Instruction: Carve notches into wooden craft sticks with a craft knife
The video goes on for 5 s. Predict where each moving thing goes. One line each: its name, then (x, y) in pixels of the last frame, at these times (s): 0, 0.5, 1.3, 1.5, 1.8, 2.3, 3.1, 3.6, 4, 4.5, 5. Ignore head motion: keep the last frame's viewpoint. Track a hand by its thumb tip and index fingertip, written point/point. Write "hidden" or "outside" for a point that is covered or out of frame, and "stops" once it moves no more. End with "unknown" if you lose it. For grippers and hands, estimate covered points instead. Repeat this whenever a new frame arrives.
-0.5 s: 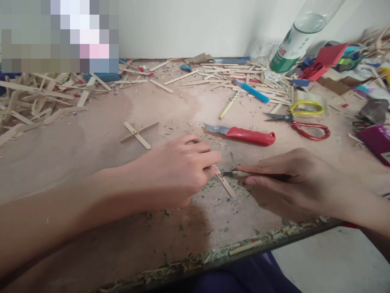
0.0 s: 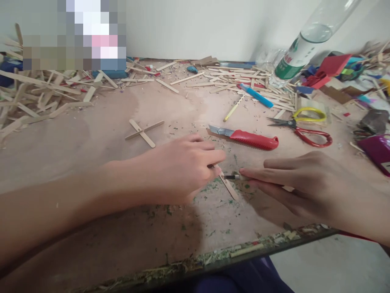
slim craft knife: (244, 179) (242, 181) (244, 182) (242, 181) (242, 181) (243, 183) (246, 180) (255, 183) (253, 184) stops
notched wooden craft stick: (225, 181) (225, 181) (225, 181) (224, 181) (223, 180) (225, 182) (228, 179) (228, 177) (225, 171) (220, 169) (228, 177)
left hand: (216, 175)/(206, 178) (216, 176)/(205, 178) (216, 176)/(205, 180) (214, 177)/(205, 180) (217, 175)/(208, 179) (216, 175)/(208, 180) (208, 175)/(213, 178) (207, 174)/(213, 177) (218, 170)/(225, 173) (207, 164)/(207, 174) (221, 190)/(237, 169)

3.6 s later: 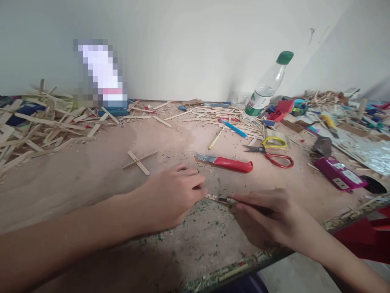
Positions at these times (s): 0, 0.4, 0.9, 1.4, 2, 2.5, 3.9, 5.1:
notched wooden craft stick: (213, 198) (209, 193) (205, 190) (212, 198) (210, 200) stops
left hand: (195, 197)/(200, 198) (203, 192)/(209, 194) (194, 187)/(195, 196) (207, 210)/(219, 190) (212, 224)/(222, 190) stops

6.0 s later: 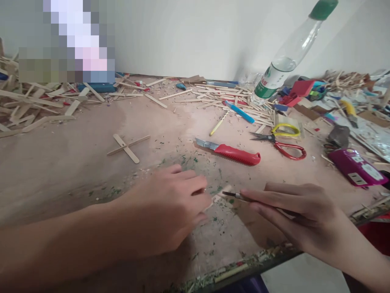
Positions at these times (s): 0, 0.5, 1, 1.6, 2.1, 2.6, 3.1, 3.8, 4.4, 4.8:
slim craft knife: (244, 197) (230, 214) (226, 217) stops
notched wooden craft stick: (218, 197) (211, 215) (207, 217) stops
left hand: (202, 208)/(195, 214) (187, 224)/(200, 220) (189, 236)/(188, 232) (194, 243)/(194, 229) (194, 243)/(193, 233) (194, 241)/(191, 234) (194, 240)/(192, 232) (189, 236)/(186, 233) (186, 234)/(186, 232) (186, 235)/(184, 235)
right hand: (255, 203)/(239, 194) (246, 222)/(228, 213) (253, 227)/(223, 211) (251, 232)/(222, 220) (248, 233)/(220, 219) (252, 237)/(224, 219) (250, 230)/(226, 221) (246, 230)/(223, 218) (248, 229)/(224, 217) (249, 233)/(226, 219)

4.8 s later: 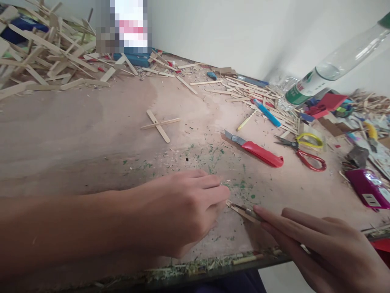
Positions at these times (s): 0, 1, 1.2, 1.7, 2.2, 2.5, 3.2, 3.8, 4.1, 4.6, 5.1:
notched wooden craft stick: (232, 207) (232, 207) (233, 207) (233, 206) (234, 208) (238, 210) (240, 214) (241, 216) (241, 218) (239, 216) (238, 214)
left hand: (211, 219)/(208, 219) (213, 221)/(203, 222) (212, 221)/(206, 219) (211, 218)/(210, 218) (222, 224)/(216, 219) (227, 228)/(225, 221) (224, 234)/(226, 219) (225, 234)/(226, 225) (226, 233)/(229, 221) (227, 233)/(233, 219) (226, 231)/(229, 218)
right hand: (277, 228)/(254, 212) (273, 221)/(247, 206) (275, 224)/(250, 207) (267, 218)/(247, 206) (262, 216)/(244, 208) (264, 215)/(247, 222) (261, 223)/(241, 213) (264, 223)/(252, 233) (263, 222)/(247, 228) (262, 221)/(244, 224) (262, 224)/(255, 238)

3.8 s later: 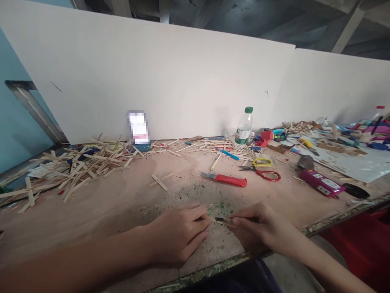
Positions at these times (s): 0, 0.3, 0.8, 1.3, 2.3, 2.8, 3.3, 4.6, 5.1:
notched wooden craft stick: (216, 221) (216, 221) (215, 221) (215, 220) (215, 221) (220, 220) (216, 219) (213, 220) (210, 216)
left hand: (208, 235)/(211, 232) (208, 233)/(212, 229) (208, 233)/(214, 227) (208, 232)/(212, 227) (208, 231)/(213, 227) (209, 230)/(217, 224) (208, 228)/(214, 228) (207, 230)/(204, 231) (206, 231)/(198, 230)
right hand: (229, 219)/(234, 237) (229, 218)/(230, 235) (229, 218)/(228, 233) (229, 221)/(237, 240) (228, 218)/(230, 235) (234, 213)/(230, 225) (231, 218)/(226, 227) (227, 221)/(225, 229) unknown

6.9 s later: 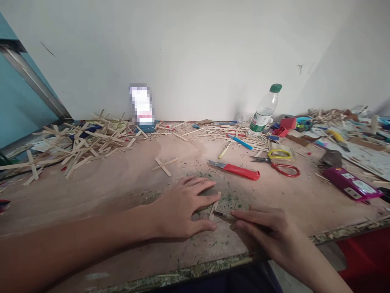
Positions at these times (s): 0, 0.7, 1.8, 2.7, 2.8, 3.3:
slim craft knife: (232, 217) (232, 218) (232, 218) (241, 209) stops
left hand: (217, 231)/(220, 197) (218, 231)/(221, 197) (219, 233)/(222, 197) (210, 190)/(205, 196) (211, 192)/(206, 198) (219, 234)/(222, 218)
right hand: (238, 219)/(227, 215) (241, 219)/(228, 215) (240, 222)/(227, 218) (247, 212)/(236, 209) (246, 212)/(236, 207) (248, 210)/(238, 206)

